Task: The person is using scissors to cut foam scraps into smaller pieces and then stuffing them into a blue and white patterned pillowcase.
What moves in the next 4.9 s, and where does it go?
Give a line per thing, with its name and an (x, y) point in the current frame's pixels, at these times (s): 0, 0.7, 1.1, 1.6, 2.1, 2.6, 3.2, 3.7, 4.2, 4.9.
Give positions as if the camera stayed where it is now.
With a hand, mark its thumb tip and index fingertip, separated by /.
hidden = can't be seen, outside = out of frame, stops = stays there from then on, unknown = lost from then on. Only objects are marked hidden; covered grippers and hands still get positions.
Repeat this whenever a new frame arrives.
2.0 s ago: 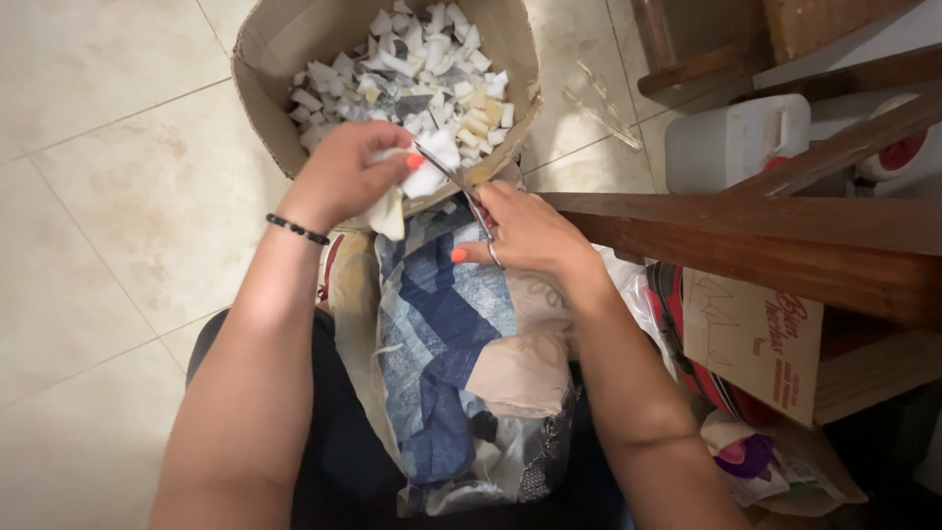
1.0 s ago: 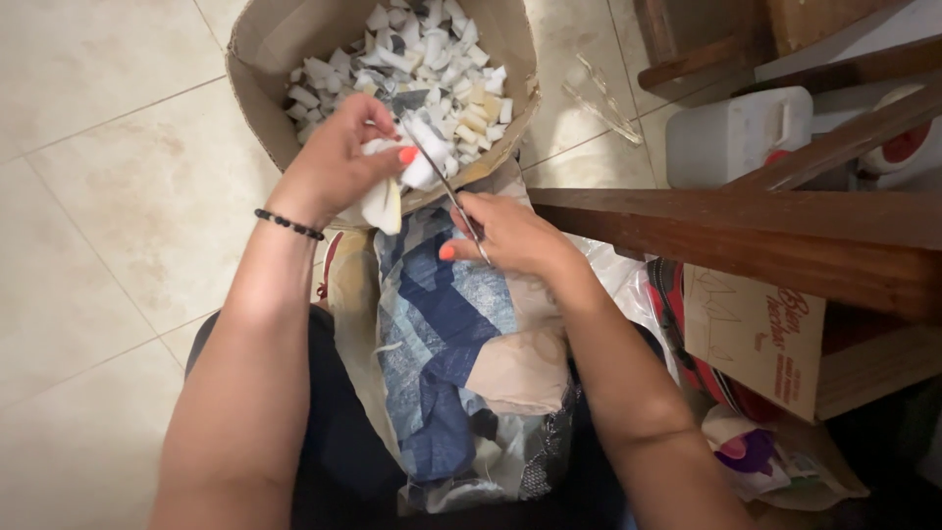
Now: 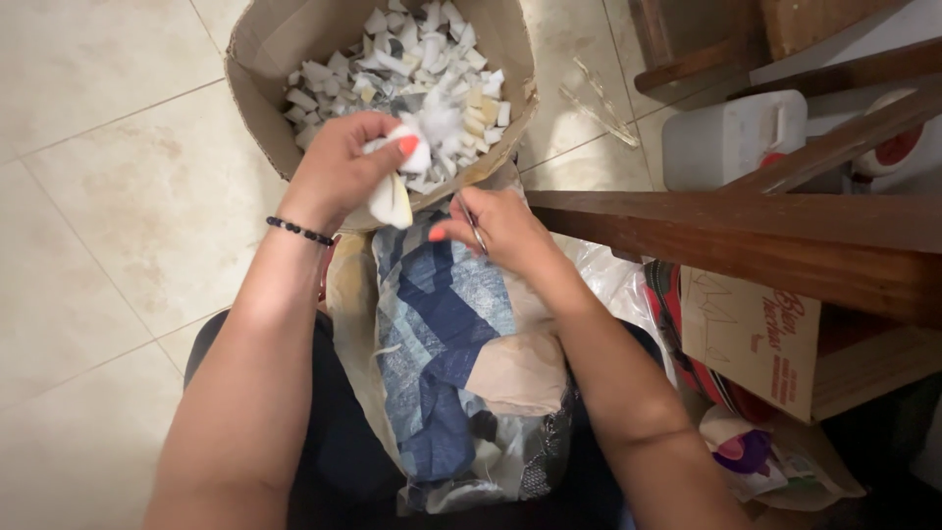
metal scissors: (456, 188) (449, 180) (450, 177) (475, 150) (515, 134) (515, 139) (457, 161) (453, 178) (456, 163) (450, 175)
white, yellow and mesh foam scraps: (397, 169) (409, 158) (395, 162) (409, 164) (436, 167) (419, 146) (405, 150) (409, 161) (408, 157) (399, 164)
left hand: (415, 147)/(419, 142) (428, 138)/(419, 134) (413, 140)/(408, 132) (411, 104)/(408, 104) (454, 139)/(417, 127) (419, 130)/(422, 125) (408, 126)/(405, 126) (425, 142)/(416, 139) (418, 134)/(414, 126) (412, 115)/(411, 127)
right hand: (429, 237)/(462, 233) (426, 244)/(452, 217) (435, 225)/(454, 229) (443, 200)/(437, 182) (466, 160)/(471, 162) (488, 167)/(475, 165) (445, 210)/(478, 217) (444, 240)/(463, 224) (437, 217)/(475, 219) (439, 229)/(471, 225)

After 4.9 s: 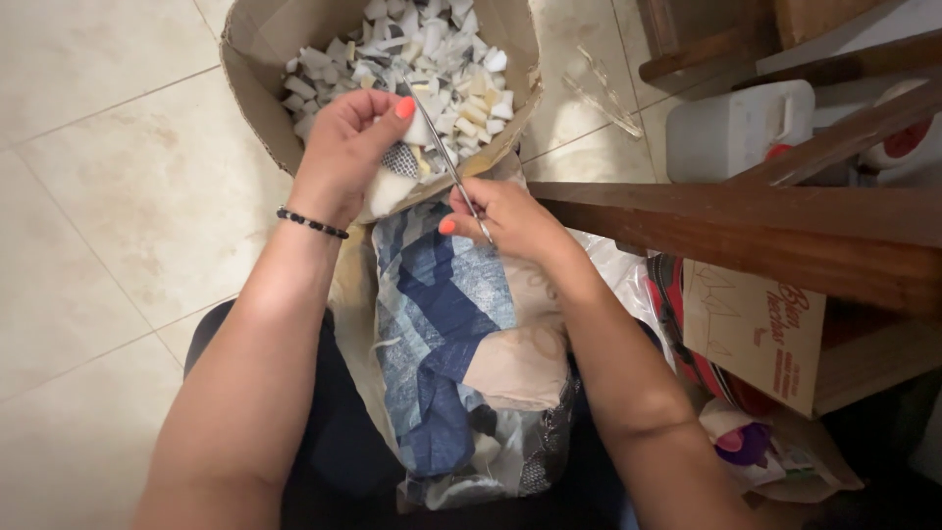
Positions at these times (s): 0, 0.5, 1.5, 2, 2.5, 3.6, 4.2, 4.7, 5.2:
metal scissors: (450, 166) (456, 155) (465, 149) (524, 117) (546, 108) (451, 158) (458, 166) (449, 165) (447, 161)
white, yellow and mesh foam scraps: (399, 155) (385, 145) (379, 151) (443, 155) (458, 151) (404, 126) (395, 89) (403, 109) (384, 103)
left hand: (412, 105)/(411, 117) (396, 106)/(390, 98) (384, 90)/(382, 75) (447, 120)/(458, 92) (452, 156)/(440, 123) (395, 122)/(396, 98) (383, 96)/(372, 68) (396, 117)/(383, 98) (373, 108)/(376, 82)
right hand: (439, 222)/(472, 218) (448, 202)/(477, 215) (460, 199)/(464, 208) (463, 156)/(471, 147) (484, 142)/(486, 141) (437, 213)/(475, 207) (445, 232)/(456, 212) (424, 206)/(455, 214) (452, 207)/(459, 218)

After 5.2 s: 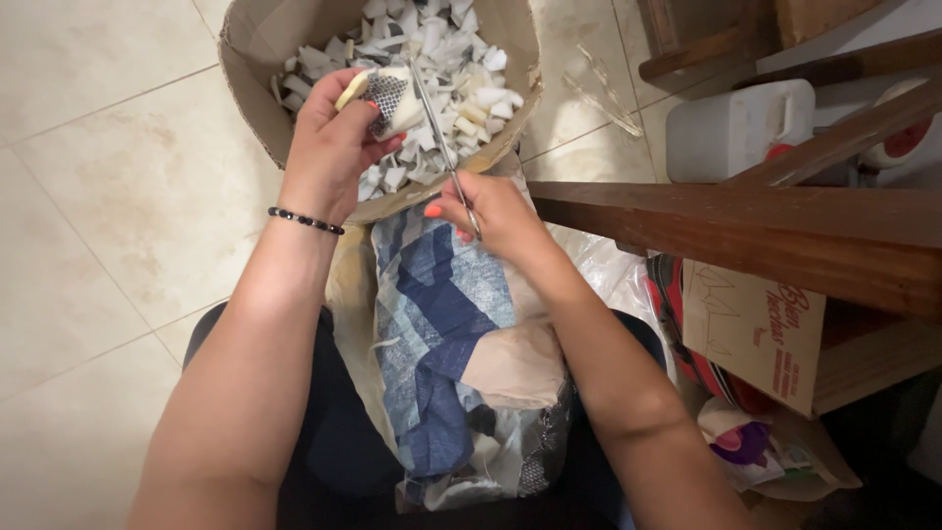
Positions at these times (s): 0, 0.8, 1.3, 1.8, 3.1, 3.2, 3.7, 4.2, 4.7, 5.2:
white, yellow and mesh foam scraps: (383, 100) (394, 109) (409, 139) (385, 118) (418, 147) (411, 140) (391, 96) (405, 115) (405, 124) (405, 132)
left hand: (372, 105)/(375, 79) (391, 112)/(388, 93) (404, 142)/(418, 125) (388, 109)/(391, 106) (422, 146)/(417, 135) (408, 140)/(407, 132) (395, 104)/(379, 77) (426, 129)/(402, 123) (419, 136)/(407, 116) (420, 143)/(410, 125)
right hand: (451, 205)/(458, 216) (423, 213)/(460, 210) (427, 223)/(462, 211) (424, 207)/(454, 213) (429, 220)/(444, 223) (433, 203)/(446, 219) (427, 225)/(457, 204) (422, 220)/(464, 205) (437, 227)/(452, 218) (432, 223)/(457, 223)

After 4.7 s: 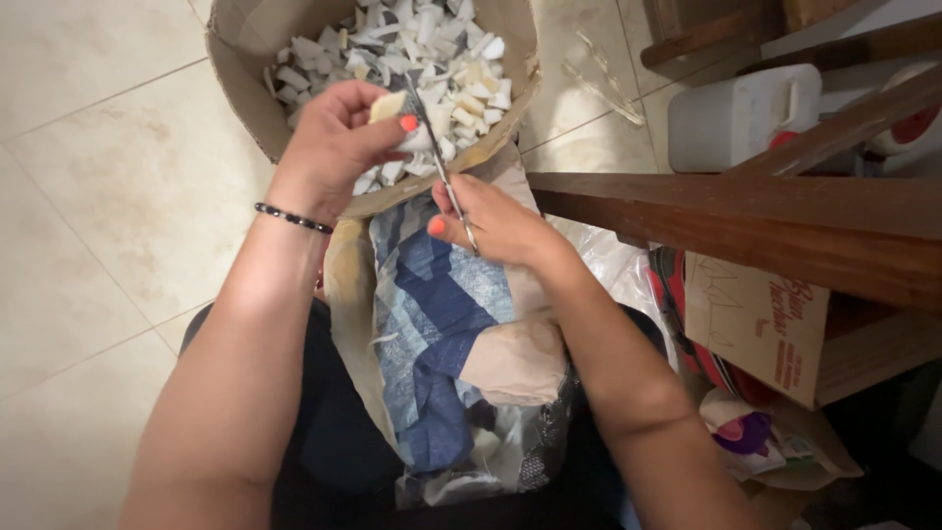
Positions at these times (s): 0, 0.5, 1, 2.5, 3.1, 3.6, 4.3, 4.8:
white, yellow and mesh foam scraps: (397, 118) (398, 126) (368, 84) (415, 116) (387, 87) (403, 97) (412, 119) (362, 73)
left hand: (412, 129)/(399, 109) (414, 137)/(402, 118) (372, 83)/(354, 85) (419, 120)/(399, 122) (387, 93)/(376, 77) (400, 114)/(370, 95) (410, 138)/(380, 112) (371, 81)/(360, 65)
right hand: (431, 224)/(447, 213) (426, 219)/(452, 218) (436, 209)/(452, 211) (423, 204)/(443, 208) (430, 226)/(456, 210) (422, 216)/(455, 210) (423, 216)/(453, 211) (435, 218)/(455, 214)

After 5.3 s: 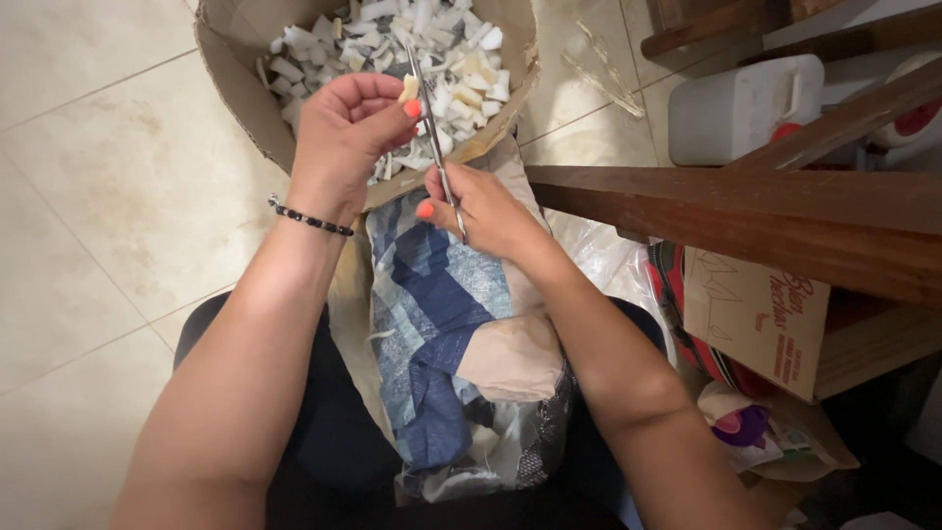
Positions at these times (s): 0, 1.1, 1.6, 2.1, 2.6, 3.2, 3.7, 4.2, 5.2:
metal scissors: (436, 147) (544, 140) (664, 422) (653, 453) (652, 460) (654, 463) (650, 461) outside (546, 96)
white foam and gray fabric scraps: hidden hidden hidden hidden hidden hidden outside outside (457, 96)
blue and white patterned pillowcase: (462, 328) (462, 328) (462, 328) (476, 308) (472, 307) (473, 299) (481, 301) (464, 323) (464, 323)
left hand: (421, 104)/(403, 93) (380, 67)/(360, 46) (510, 432)/(499, 420) (489, 370)/(484, 366) (497, 402)/(490, 396) (522, 417)/(537, 404) (523, 523)/outside outside (453, 89)/(431, 63)
right hand: (420, 205)/(444, 202) (506, 190)/(503, 182) (576, 459)/(617, 435) (598, 462)/(623, 469) (601, 459)/(624, 464) (603, 460)/(625, 466) (596, 459)/(618, 463) outside (455, 122)/(501, 79)

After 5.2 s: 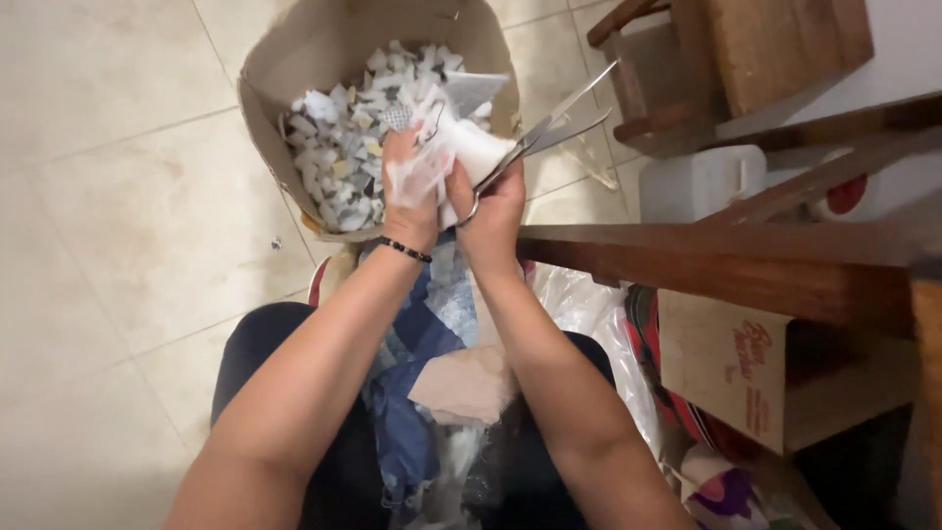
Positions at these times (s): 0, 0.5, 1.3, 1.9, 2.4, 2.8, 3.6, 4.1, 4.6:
metal scissors: (521, 147) (524, 143) (514, 134) (456, 158) (447, 159) (452, 151) (440, 168) (449, 193) (435, 178)
white foam and gray fabric scraps: (446, 144) (429, 145) (434, 159) (410, 125) (396, 119) (377, 118) (362, 130) (352, 132) (371, 139)
left hand: (443, 138)/(426, 117) (394, 90)/(376, 147) (435, 168)/(439, 130) (424, 136)/(410, 132) (401, 110)/(397, 107) (388, 114)/(381, 96) (380, 131)/(378, 125) (367, 130)/(369, 121) (392, 143)/(394, 136)
right hand: (443, 164)/(484, 132) (465, 151)/(486, 129) (468, 169)/(493, 134) (434, 213)/(442, 199) (420, 196)/(447, 205) (437, 192)/(449, 209) (434, 218)/(459, 226) (440, 246)/(460, 233) (422, 239)/(463, 225)

